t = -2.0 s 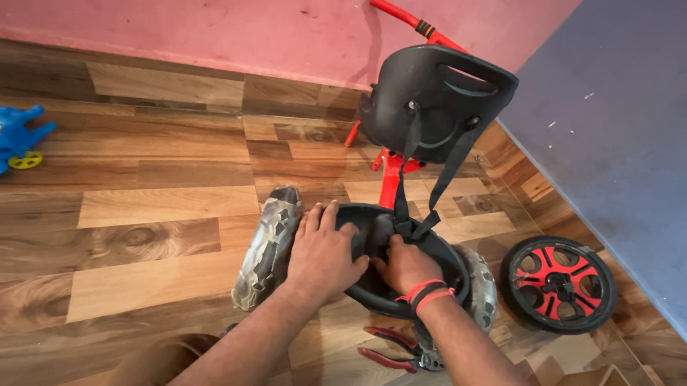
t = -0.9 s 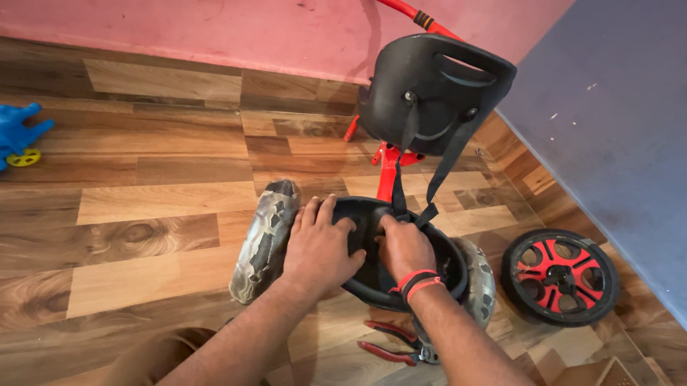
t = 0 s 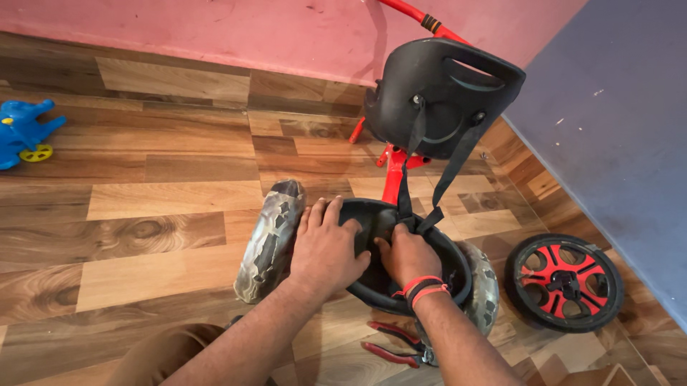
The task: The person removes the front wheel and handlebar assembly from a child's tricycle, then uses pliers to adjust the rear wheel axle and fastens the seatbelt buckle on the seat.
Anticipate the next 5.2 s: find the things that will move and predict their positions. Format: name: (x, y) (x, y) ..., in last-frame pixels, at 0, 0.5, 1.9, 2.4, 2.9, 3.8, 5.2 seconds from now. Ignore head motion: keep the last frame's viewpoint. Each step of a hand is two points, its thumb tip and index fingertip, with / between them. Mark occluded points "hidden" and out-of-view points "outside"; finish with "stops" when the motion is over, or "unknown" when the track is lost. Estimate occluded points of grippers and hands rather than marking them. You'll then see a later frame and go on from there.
right hand: (377, 241)/(395, 242) (377, 237)/(389, 240) (377, 235)/(387, 244) (377, 233)/(386, 257) (376, 236)/(384, 249) (378, 235)/(387, 251) (375, 241)/(382, 247)

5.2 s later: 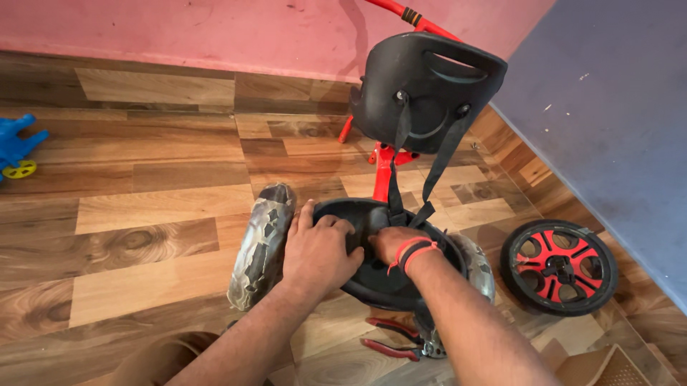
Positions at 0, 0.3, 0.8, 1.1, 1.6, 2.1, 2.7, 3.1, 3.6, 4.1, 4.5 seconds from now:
red and black pliers: (407, 340) (407, 340) (407, 340) (407, 340) (407, 340) (407, 340) (408, 346) (378, 325) (401, 348) (456, 298) (415, 258)
left hand: (359, 253)/(347, 230) (358, 251)/(348, 227) (356, 251)/(345, 228) (355, 249)/(346, 227) (414, 305)/(409, 294) outside/(433, 365) outside/(398, 349) (392, 343)/(383, 297) outside/(410, 371) (481, 368)/(500, 336) (391, 269)/(419, 254)
right hand: (369, 237)/(376, 242) (370, 230)/(378, 252) (368, 232)/(379, 246) (368, 234)/(382, 247) (423, 301)/(422, 283) (424, 370)/(425, 348) (406, 357)/(402, 350) (422, 337)/(420, 330) (457, 361)/(464, 378) (561, 362)/(550, 347) (480, 269)/(477, 256)

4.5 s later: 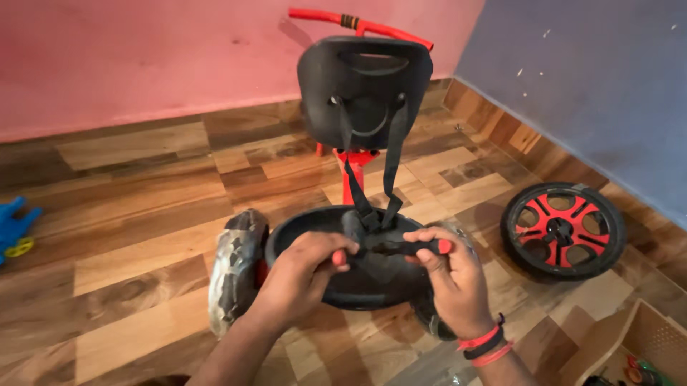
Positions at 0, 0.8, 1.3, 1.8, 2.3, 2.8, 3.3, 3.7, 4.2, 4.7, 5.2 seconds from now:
red and black pliers: (389, 250) (398, 237) (398, 244) (390, 249) (428, 247) (427, 247) (423, 248) (421, 248) (409, 253) (402, 244) (400, 243)
left hand: (332, 266)/(351, 246) (355, 239)/(355, 217) (312, 224)/(308, 212) (313, 237)/(311, 226) (316, 243)/(313, 232) (313, 270)/(337, 227) (318, 271)/(338, 227) (319, 273)/(338, 225) (318, 272)/(338, 226) stops
right hand: (423, 247)/(419, 236) (355, 242)/(422, 192) (363, 238)/(410, 209) (362, 261)/(388, 217) (417, 236)/(450, 218) (428, 231)/(451, 222) (424, 228)/(442, 221) (424, 230)/(444, 219) (383, 249)/(415, 221) (389, 234)/(407, 212) (387, 232)/(401, 209)

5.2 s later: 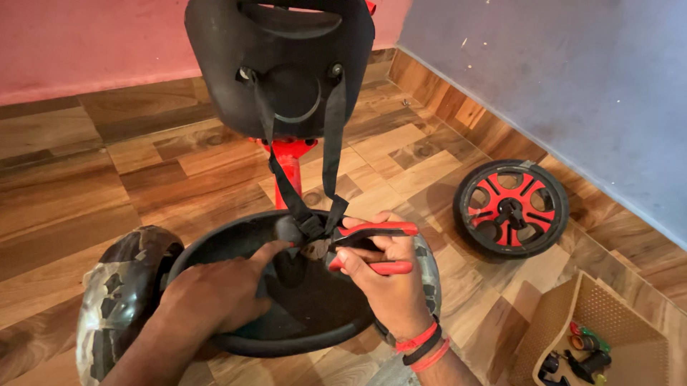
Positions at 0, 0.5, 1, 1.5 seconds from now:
right hand: (345, 255)/(360, 223) (358, 244)/(371, 223) (356, 251)/(367, 233) (353, 251)/(381, 218)

